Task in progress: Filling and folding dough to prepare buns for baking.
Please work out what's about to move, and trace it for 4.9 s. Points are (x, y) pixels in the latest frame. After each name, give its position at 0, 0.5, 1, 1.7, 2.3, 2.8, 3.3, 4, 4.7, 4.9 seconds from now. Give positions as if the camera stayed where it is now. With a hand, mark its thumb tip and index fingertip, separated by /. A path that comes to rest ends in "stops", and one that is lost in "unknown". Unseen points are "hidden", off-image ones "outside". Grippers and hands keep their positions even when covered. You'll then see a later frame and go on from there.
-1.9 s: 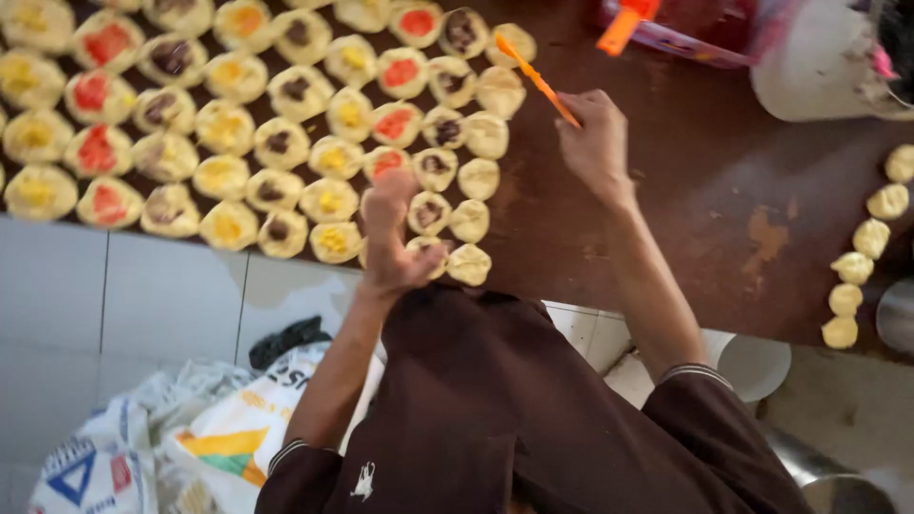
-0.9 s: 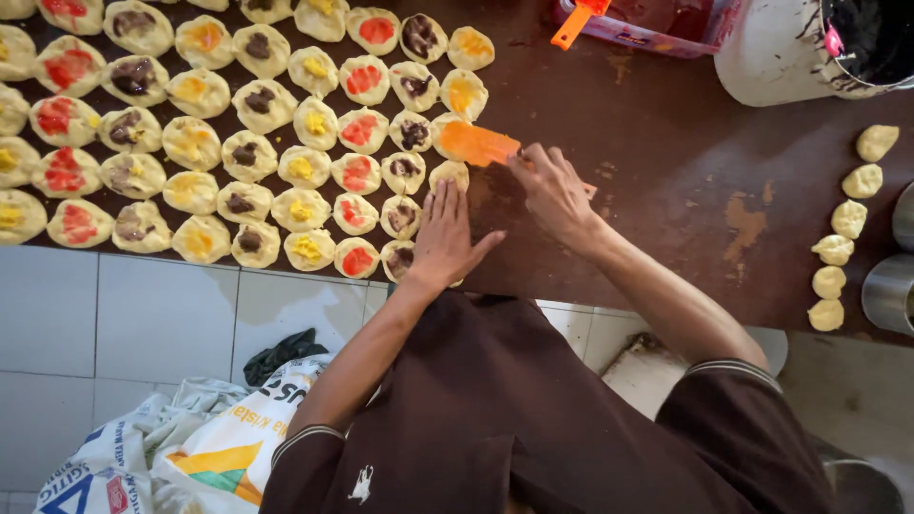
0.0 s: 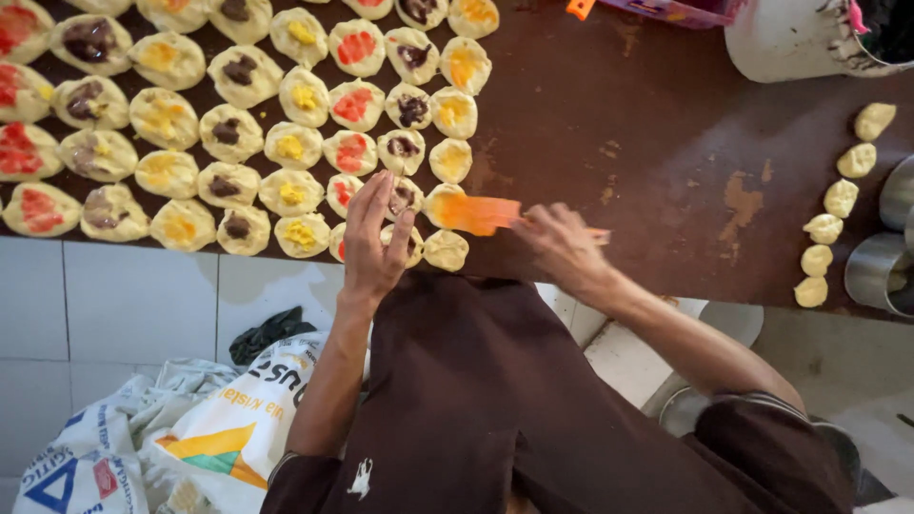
orange plastic spatula: (511, 218) (495, 249) (759, 15) hidden hidden hidden hidden hidden hidden hidden
left hand: (407, 211)/(389, 175) (399, 209)/(380, 175) (387, 214)/(364, 180) (299, 238)/(265, 212) (21, 251)/outside outside outside outside outside outside
right hand: (543, 246)/(515, 221) (514, 245)/(509, 237) (757, 62)/(736, 36) outside (486, 118)/(485, 102) (227, 48)/(229, 23) outside outside outside outside

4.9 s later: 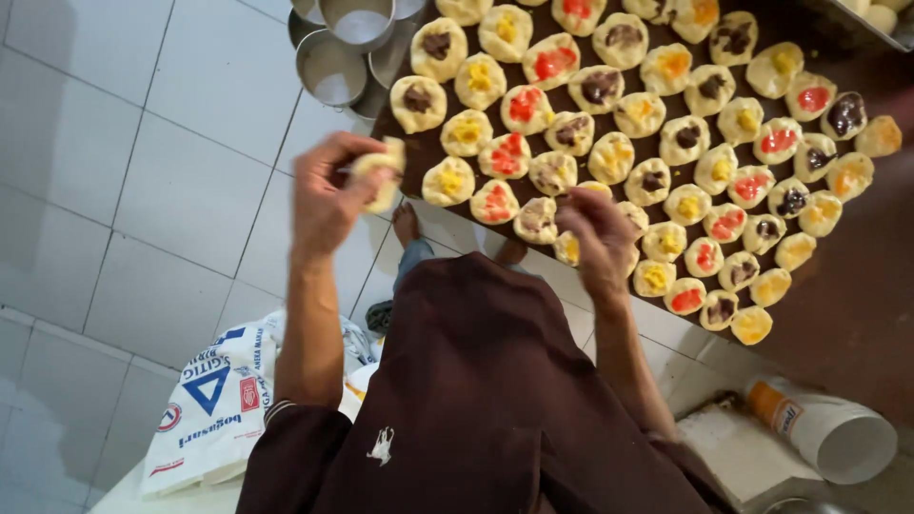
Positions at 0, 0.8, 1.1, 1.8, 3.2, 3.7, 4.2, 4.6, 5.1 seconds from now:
dough piece with chocolate filling: (378, 177) (472, 210) (494, 229) (539, 242) (406, 170) stops
dough piece with yellow filling: (448, 181) (448, 181) (448, 181) (448, 181) (448, 181) (448, 181) (434, 211) (469, 173) (478, 179)
left hand: (383, 172)/(380, 153) (458, 218)/(480, 182) (488, 250)/(523, 193) (546, 229)/(564, 211) (418, 197)/(437, 158) (457, 207)/(457, 182) (438, 195)/(436, 183) (450, 161)/(449, 136) (467, 184)/(480, 154)
right hand: (564, 212)/(564, 191) (476, 231)/(488, 215) (500, 242)/(516, 226) (562, 232)/(580, 185) (551, 188)/(563, 162) (592, 200)/(604, 177) (536, 199)/(550, 158) (474, 200)/(494, 147) (485, 192)/(517, 139)

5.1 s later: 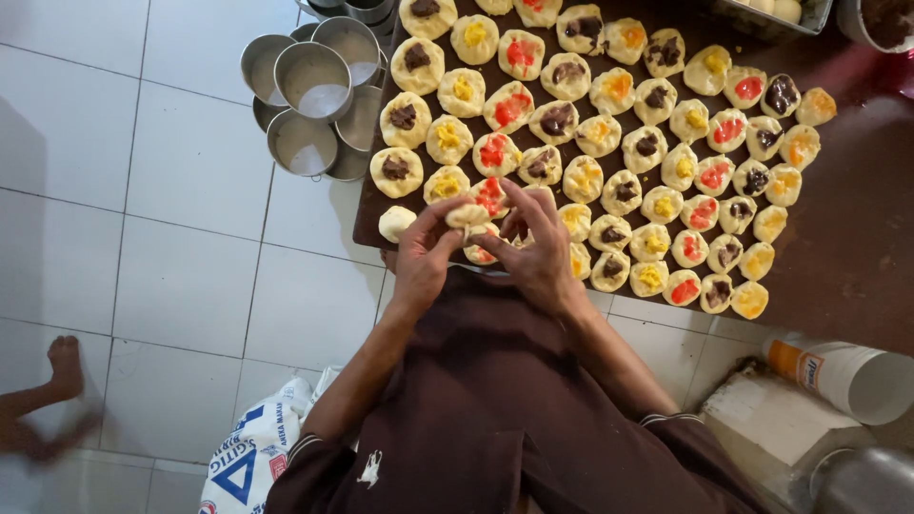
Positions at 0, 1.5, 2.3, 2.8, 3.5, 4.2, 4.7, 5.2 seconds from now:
dough piece with yellow filling: (467, 216) (458, 231) (443, 226) (442, 226) (452, 227) stops
dough piece with red filling: (481, 247) (481, 247) (481, 247) (481, 247) (505, 250) (484, 208) (500, 214) (504, 232)
left hand: (460, 230)/(466, 200) (448, 217)/(465, 222) (462, 255)/(437, 203) (481, 239)/(476, 236) (482, 274)/(484, 240) (476, 217)/(467, 179) (496, 225)/(494, 186) (503, 228)/(514, 207)
right hand: (479, 237)/(500, 184) (491, 241)/(482, 223) (454, 242)/(460, 208) (547, 231)/(547, 214) (519, 255)/(507, 227) (495, 246)/(498, 225) (508, 248)/(518, 218) (507, 256)/(511, 224)

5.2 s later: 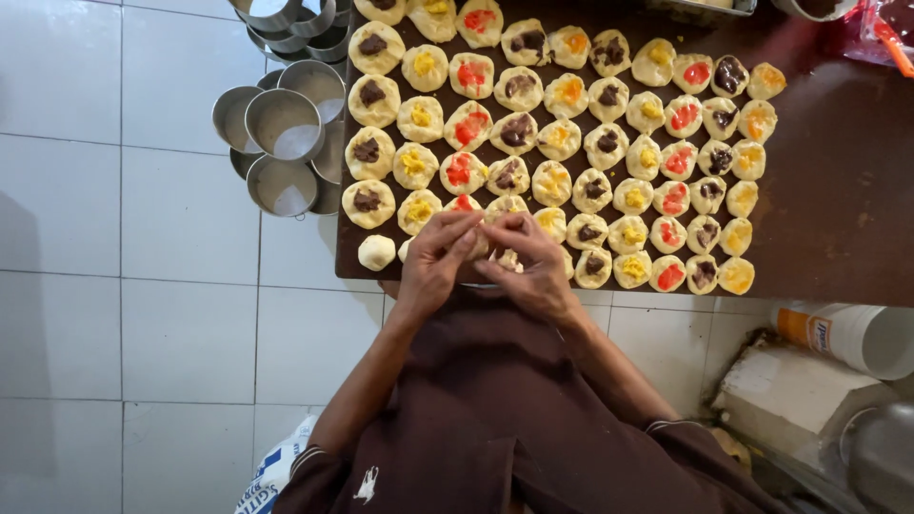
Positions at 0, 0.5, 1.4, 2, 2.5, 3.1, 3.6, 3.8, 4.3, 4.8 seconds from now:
dough piece with red filling: (473, 240) (437, 230) (459, 250) stops
dough piece with light brown filling: (509, 248) (509, 248) (509, 248) (513, 245) (484, 237) (481, 236) (485, 245) (485, 234) (450, 230) (496, 251)
left hand: (471, 236)/(480, 214) (412, 202)/(434, 218) (475, 283)/(463, 235) (446, 230)/(449, 201) (470, 250)/(463, 215) (472, 247)/(449, 190) (474, 262)/(490, 239) (474, 232)/(483, 213) (439, 218)/(451, 212) (468, 248)/(466, 208)
right hand: (478, 263)/(478, 231) (480, 252)/(485, 216) (509, 277)/(508, 273) (527, 269)/(524, 263) (496, 257)/(505, 221) (500, 257)/(499, 240) (496, 255)/(502, 241) (480, 259)/(484, 225) (502, 250)/(502, 227) (487, 255)/(491, 235)

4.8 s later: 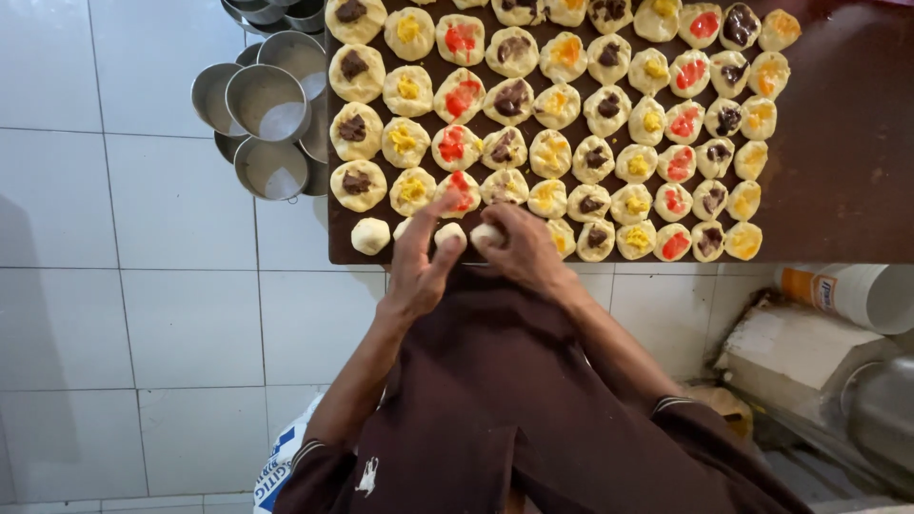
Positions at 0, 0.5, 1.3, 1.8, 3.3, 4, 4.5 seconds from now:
dough piece with orange filling: (558, 238) (558, 238) (557, 238) (553, 236) (494, 245) (485, 233) (518, 238)
left hand: (456, 237)/(454, 195) (491, 251)/(480, 195) (359, 192)/(361, 176) (328, 204)/(321, 171) (478, 251)/(495, 225) (485, 245)/(490, 207) (514, 245)/(529, 215)
right hand: (480, 241)/(484, 220) (555, 267)/(568, 274) (575, 279)/(582, 272) (570, 275)/(581, 275) (507, 252)/(511, 223) (503, 244)/(505, 231) (521, 252)/(522, 238)

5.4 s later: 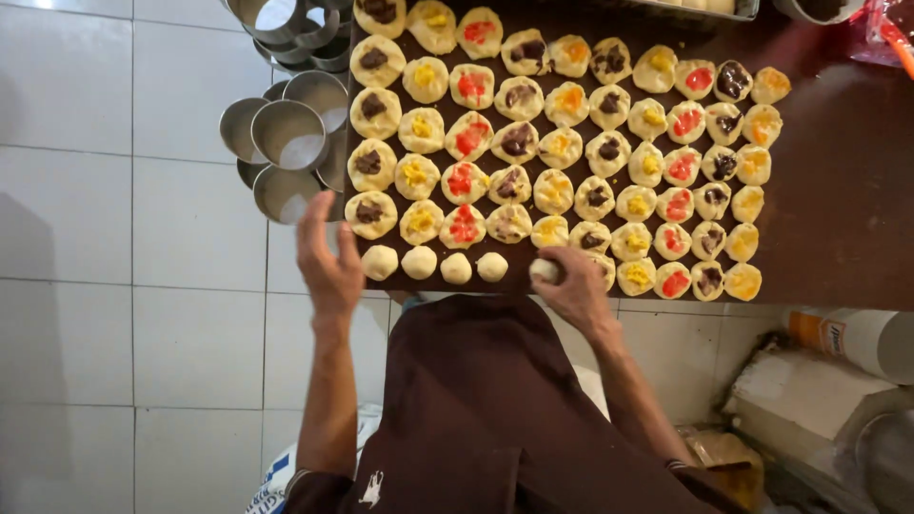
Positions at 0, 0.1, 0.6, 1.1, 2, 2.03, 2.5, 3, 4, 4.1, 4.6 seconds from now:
dough piece with chocolate filling: (370, 214) (370, 214) (371, 218) (428, 228) (478, 243) (476, 239) (489, 256) (401, 244) (377, 222) stops
dough piece with yellow filling: (420, 221) (420, 221) (420, 221) (420, 221) (420, 221) (420, 221) (420, 221) (420, 221) (420, 221) (420, 214) (461, 233)
left hand: (345, 223)/(334, 195) (330, 225)/(319, 196) (377, 217)/(351, 211) (429, 272)/(424, 233) (476, 265)/(476, 219) (474, 259)/(469, 215) (484, 260)/(498, 230) (425, 229)/(424, 232) (433, 220)/(425, 209) (435, 225)/(431, 217) (465, 249)/(447, 242)
right hand: (536, 274)/(540, 254) (520, 278)/(525, 258) (539, 263)/(548, 239) (524, 268)/(518, 243) (502, 249)/(500, 236) (495, 256)/(497, 234) (494, 261)/(495, 251) (536, 239)/(555, 186) (539, 245)/(540, 223) (534, 248)/(535, 227) (503, 257)/(499, 228)

